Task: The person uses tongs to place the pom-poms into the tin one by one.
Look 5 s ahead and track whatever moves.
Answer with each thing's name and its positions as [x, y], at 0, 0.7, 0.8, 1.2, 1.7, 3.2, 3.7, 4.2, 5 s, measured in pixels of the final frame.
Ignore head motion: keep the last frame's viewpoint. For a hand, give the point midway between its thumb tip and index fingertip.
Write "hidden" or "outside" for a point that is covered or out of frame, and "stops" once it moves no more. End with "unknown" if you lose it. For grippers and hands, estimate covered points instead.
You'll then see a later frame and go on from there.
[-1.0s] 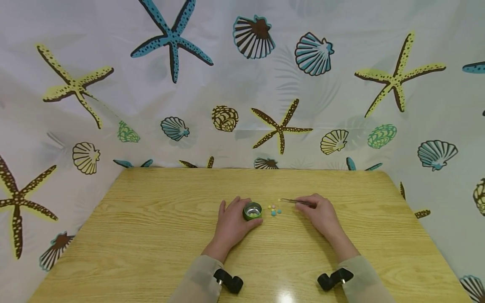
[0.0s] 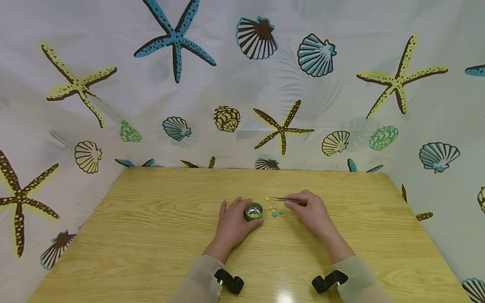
metal tweezers: [286, 199] [273, 204] [272, 205] [272, 205] [277, 203] [301, 205] [301, 209] stops
yellow pom-pom: [268, 199] [255, 204] [254, 206] [255, 214] stops
right hand: [268, 195] [257, 199] [256, 200] [255, 201] [259, 199] [281, 201] [280, 205] stops

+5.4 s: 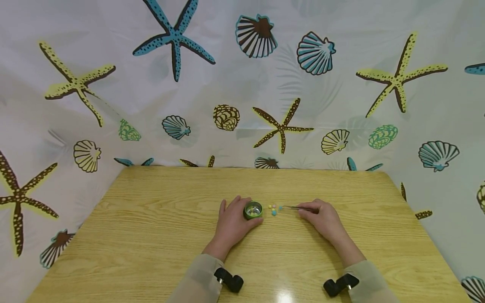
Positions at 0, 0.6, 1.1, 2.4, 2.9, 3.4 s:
metal tweezers: [299, 208] [299, 202] [289, 199] [274, 204] [275, 203] [284, 199]
small blue pom-pom: [281, 208] [280, 201] [271, 199] [255, 204] [258, 210] [258, 210]
right hand: [280, 203] [279, 197] [271, 196] [257, 200] [258, 198] [265, 195]

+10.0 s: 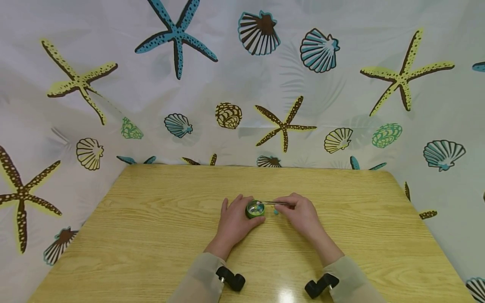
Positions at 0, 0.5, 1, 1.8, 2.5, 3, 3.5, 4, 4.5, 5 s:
metal tweezers: [274, 203] [274, 204] [281, 200] [290, 201] [290, 204] [289, 205] [289, 204] [291, 202] [289, 199] [283, 199]
right hand: [259, 199] [258, 199] [262, 196] [271, 197] [272, 199] [271, 200] [271, 200] [273, 198] [271, 195] [266, 195]

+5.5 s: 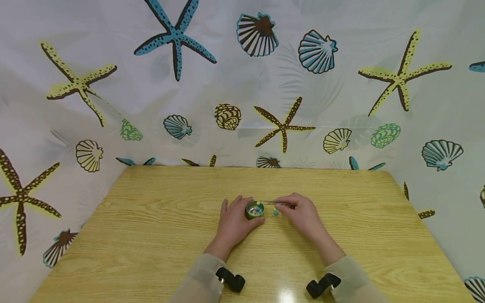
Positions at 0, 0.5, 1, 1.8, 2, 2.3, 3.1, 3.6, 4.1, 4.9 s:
metal tweezers: [276, 203] [275, 204] [281, 201] [294, 204] [294, 204] [294, 207] [293, 207] [297, 208] [297, 208] [297, 201]
right hand: [259, 198] [258, 199] [265, 197] [275, 199] [275, 200] [275, 202] [275, 203] [278, 204] [279, 204] [278, 197]

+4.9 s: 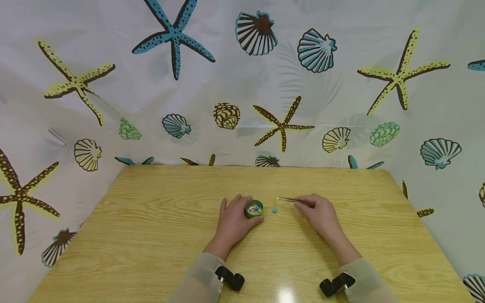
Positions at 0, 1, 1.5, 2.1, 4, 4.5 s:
metal tweezers: [296, 200] [280, 199] [276, 203] [276, 203] [295, 207] [293, 209]
yellow pom-pom: [277, 199] [262, 198] [258, 203] [257, 211] stops
right hand: [277, 196] [263, 196] [260, 199] [260, 198] [274, 203] [274, 203]

